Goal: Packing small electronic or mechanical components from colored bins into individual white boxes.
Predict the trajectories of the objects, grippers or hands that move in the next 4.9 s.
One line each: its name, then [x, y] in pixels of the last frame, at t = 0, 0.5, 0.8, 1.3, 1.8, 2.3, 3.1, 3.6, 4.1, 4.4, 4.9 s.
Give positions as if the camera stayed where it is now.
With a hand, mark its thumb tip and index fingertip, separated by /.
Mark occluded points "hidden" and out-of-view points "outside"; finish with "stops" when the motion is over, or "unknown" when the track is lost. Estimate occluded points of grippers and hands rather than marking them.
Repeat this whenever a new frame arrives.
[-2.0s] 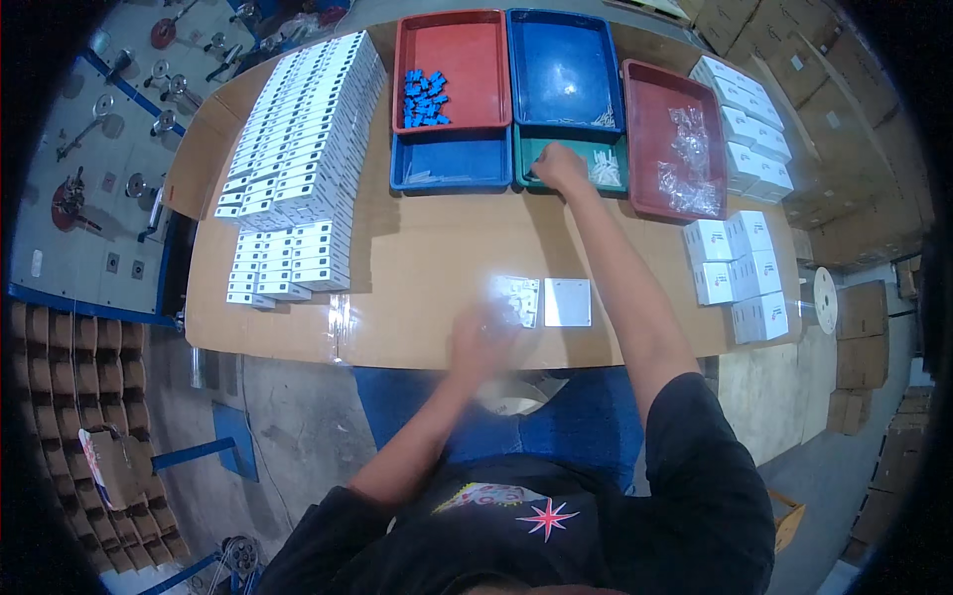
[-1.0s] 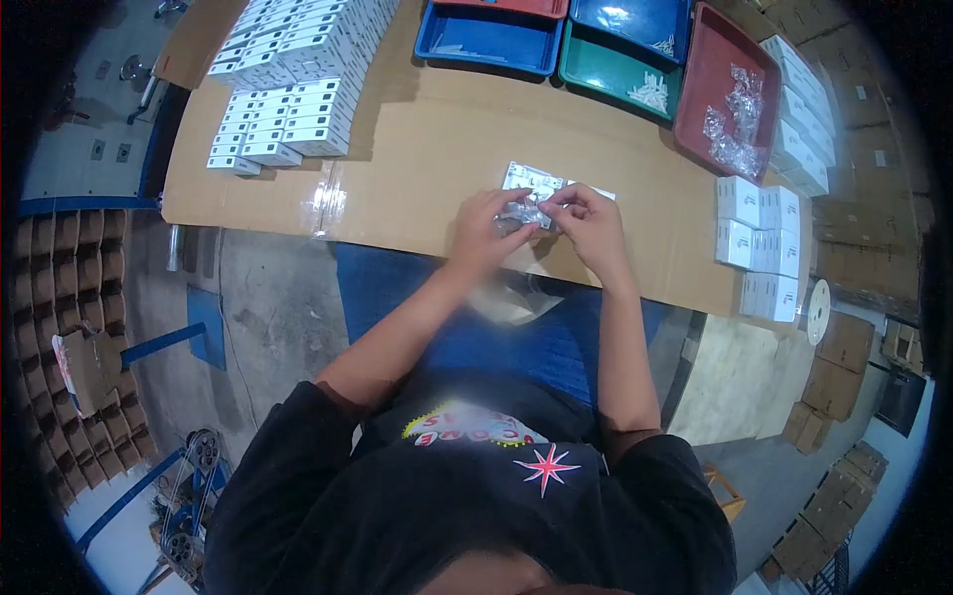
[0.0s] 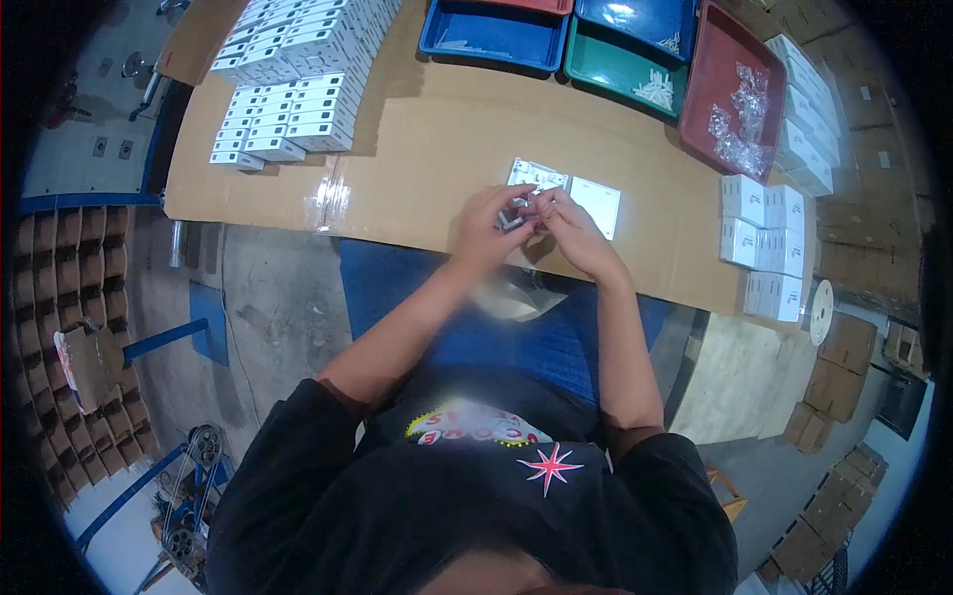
small metal screw: hidden hidden hidden hidden hidden [625, 73] [530, 189] hidden hidden hidden hidden
left hand: [532, 222]/[530, 189] [533, 220]/[528, 188] [520, 220]/[514, 190] [522, 219]/[517, 189] [522, 219]/[516, 189] [519, 219]/[512, 184] [523, 216]/[520, 179] [525, 214]/[519, 178] [516, 220]/[509, 187] stops
right hand: [538, 200]/[528, 219] [584, 159]/[571, 163] [647, 68]/[648, 65] [633, 33]/[626, 27] [631, 32]/[629, 28] [624, 78]/[626, 72] [536, 194]/[537, 188] [550, 184]/[552, 181] [638, 36]/[637, 33] [630, 27]/[628, 26] [631, 33]/[630, 30]

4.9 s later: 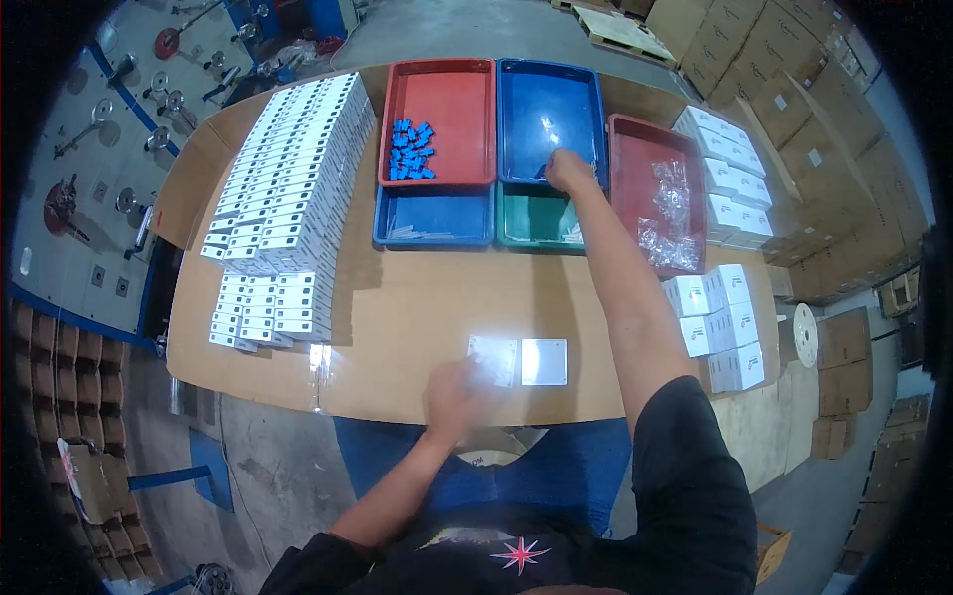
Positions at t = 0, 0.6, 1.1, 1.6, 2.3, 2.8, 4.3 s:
small metal screw: hidden [511, 323] [485, 359] hidden hidden hidden hidden
right hand: [550, 171]/[549, 167] [518, 322]/[513, 315] [488, 362]/[492, 358] [501, 345]/[502, 346] [441, 233]/[440, 228] [405, 220]/[397, 216] [486, 372]/[487, 365]

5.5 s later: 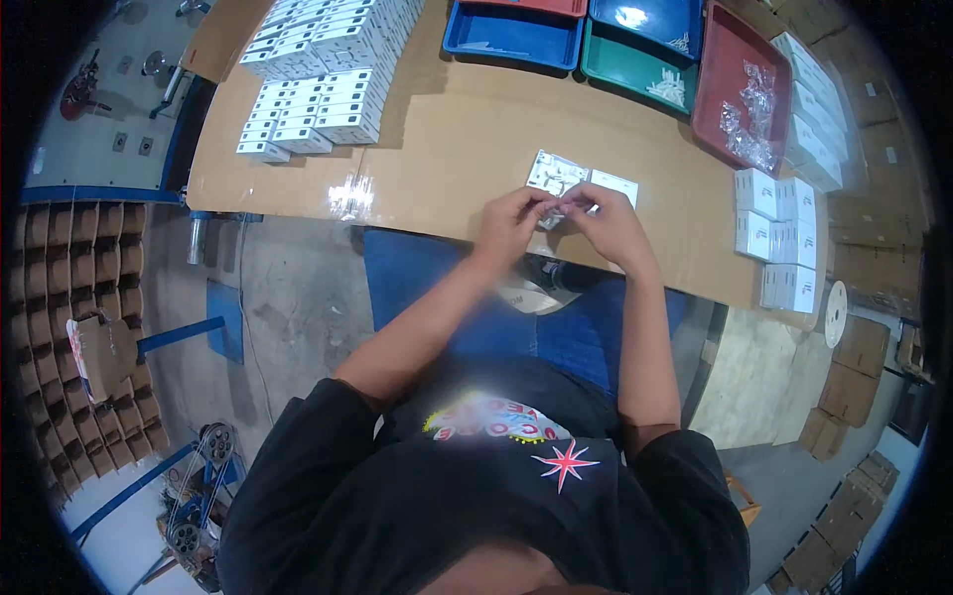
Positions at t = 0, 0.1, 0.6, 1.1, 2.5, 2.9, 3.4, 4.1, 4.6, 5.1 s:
small clear plastic bag: [552, 213] [555, 214] [567, 185] [552, 193] [558, 184] stops
left hand: [547, 203]/[548, 199] [553, 208]/[552, 200] [524, 182]/[521, 164] [537, 197]/[537, 186] [543, 191]/[545, 183] [541, 192]/[550, 186] [540, 192]/[549, 185] [549, 201]/[535, 166] [559, 217]/[536, 157] [562, 218]/[535, 157]
right hand: [565, 207]/[565, 202] [569, 212]/[569, 209] [573, 178]/[568, 169] [574, 194]/[569, 189] [570, 186]/[573, 183] [576, 189]/[575, 184] [578, 195]/[572, 189] [580, 197]/[575, 191] [584, 129]/[581, 119] [540, 7]/[539, 1]

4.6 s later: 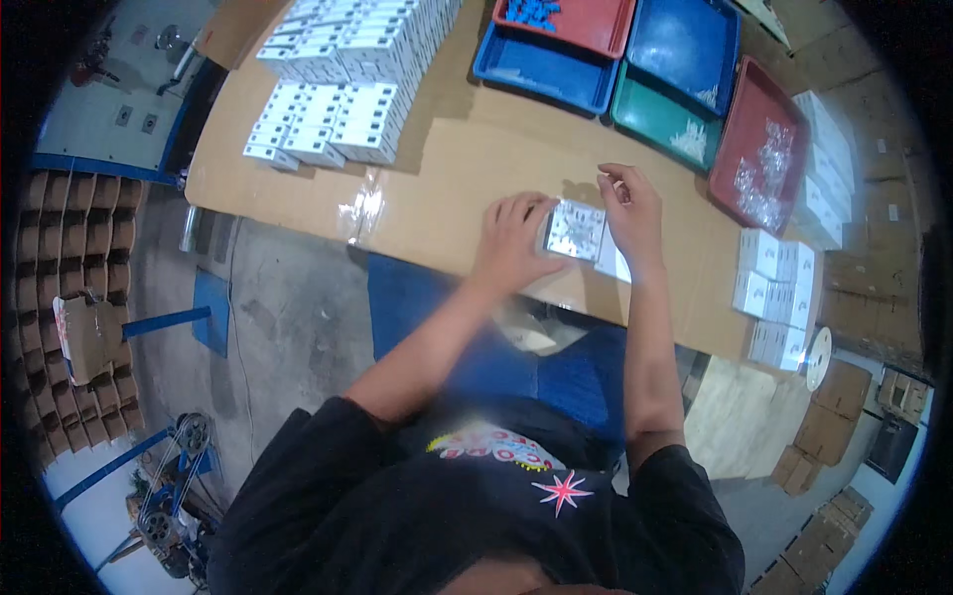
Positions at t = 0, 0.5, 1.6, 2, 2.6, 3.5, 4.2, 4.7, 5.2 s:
white box base with internal fittings: [575, 231] [574, 234] [575, 226] [572, 229] [570, 228] [568, 226] [571, 225] [556, 228] [554, 217]
small clear plastic bag: [575, 232] [574, 236] [575, 228] [571, 229] hidden hidden [569, 227] [554, 228] [552, 218]
small blue connector: hidden hidden [609, 130] [606, 204] [565, 201] [561, 206] [559, 202] [537, 205] [533, 213]
right hand: [603, 180]/[601, 169] [571, 41]/[571, 35] [604, 139]/[607, 124] [595, 210]/[600, 192] [566, 213]/[573, 193] [563, 223]/[576, 195] [626, 249]/[642, 252] [641, 245]/[636, 248] [655, 233]/[616, 212]

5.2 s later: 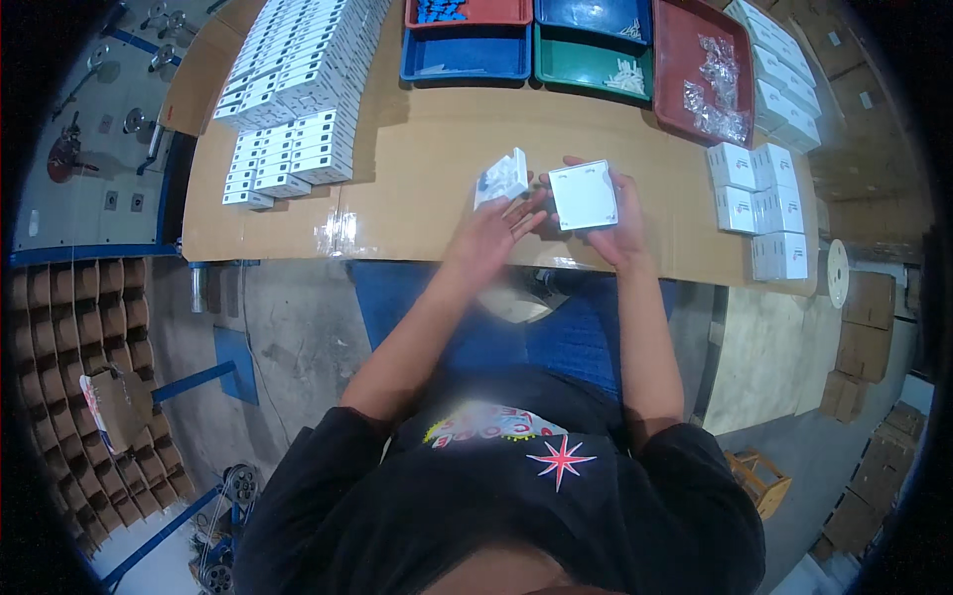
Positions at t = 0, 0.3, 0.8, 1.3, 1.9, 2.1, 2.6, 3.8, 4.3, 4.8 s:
white box base with internal fittings: [502, 180] [504, 194] [507, 202] [507, 207] [507, 203] [514, 207] [507, 199] [511, 206] [517, 211] [520, 211]
white square box lid: [584, 195] [573, 194] [513, 196] [507, 201] [504, 199] [510, 203] [508, 210] [511, 217] [516, 223] [519, 224]
left hand: [499, 196]/[512, 171] [467, 176]/[493, 161] [470, 179]/[507, 167] [479, 184]/[507, 173] [493, 187]/[504, 169] [499, 189]/[512, 171] [501, 195]/[512, 188] [506, 207]/[515, 207] [514, 214]/[522, 213] [515, 212]/[520, 204]
right hand: [609, 169]/[565, 161] [590, 170]/[563, 161] [497, 196]/[536, 167] [486, 206]/[528, 170] [522, 193]/[540, 168] [522, 200]/[529, 182] [521, 201]/[525, 179] [526, 210]/[539, 216] [536, 201]/[540, 216] [539, 204]/[544, 215]

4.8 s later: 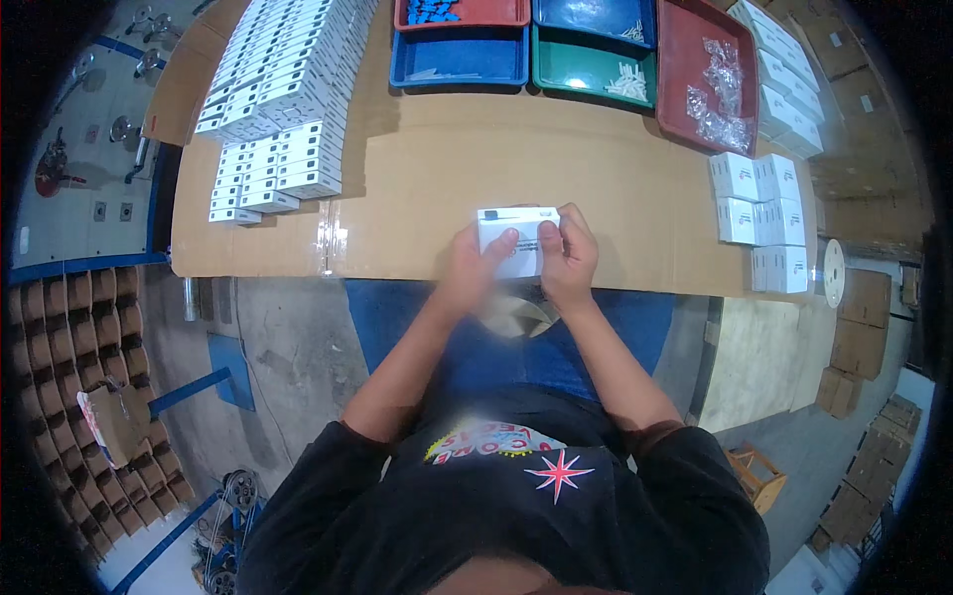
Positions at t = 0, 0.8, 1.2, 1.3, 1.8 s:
white square box lid: [518, 248] [523, 252] [524, 252] [526, 243] [528, 227]
left hand: [514, 231]/[518, 220] [492, 227]/[500, 213] [494, 227]/[498, 216] [500, 225]/[500, 214] [519, 227]/[518, 221]
right hand: [539, 224]/[544, 233] [545, 233]/[546, 238] [543, 229]/[548, 237] [547, 220]/[551, 234] [551, 205]/[552, 235]

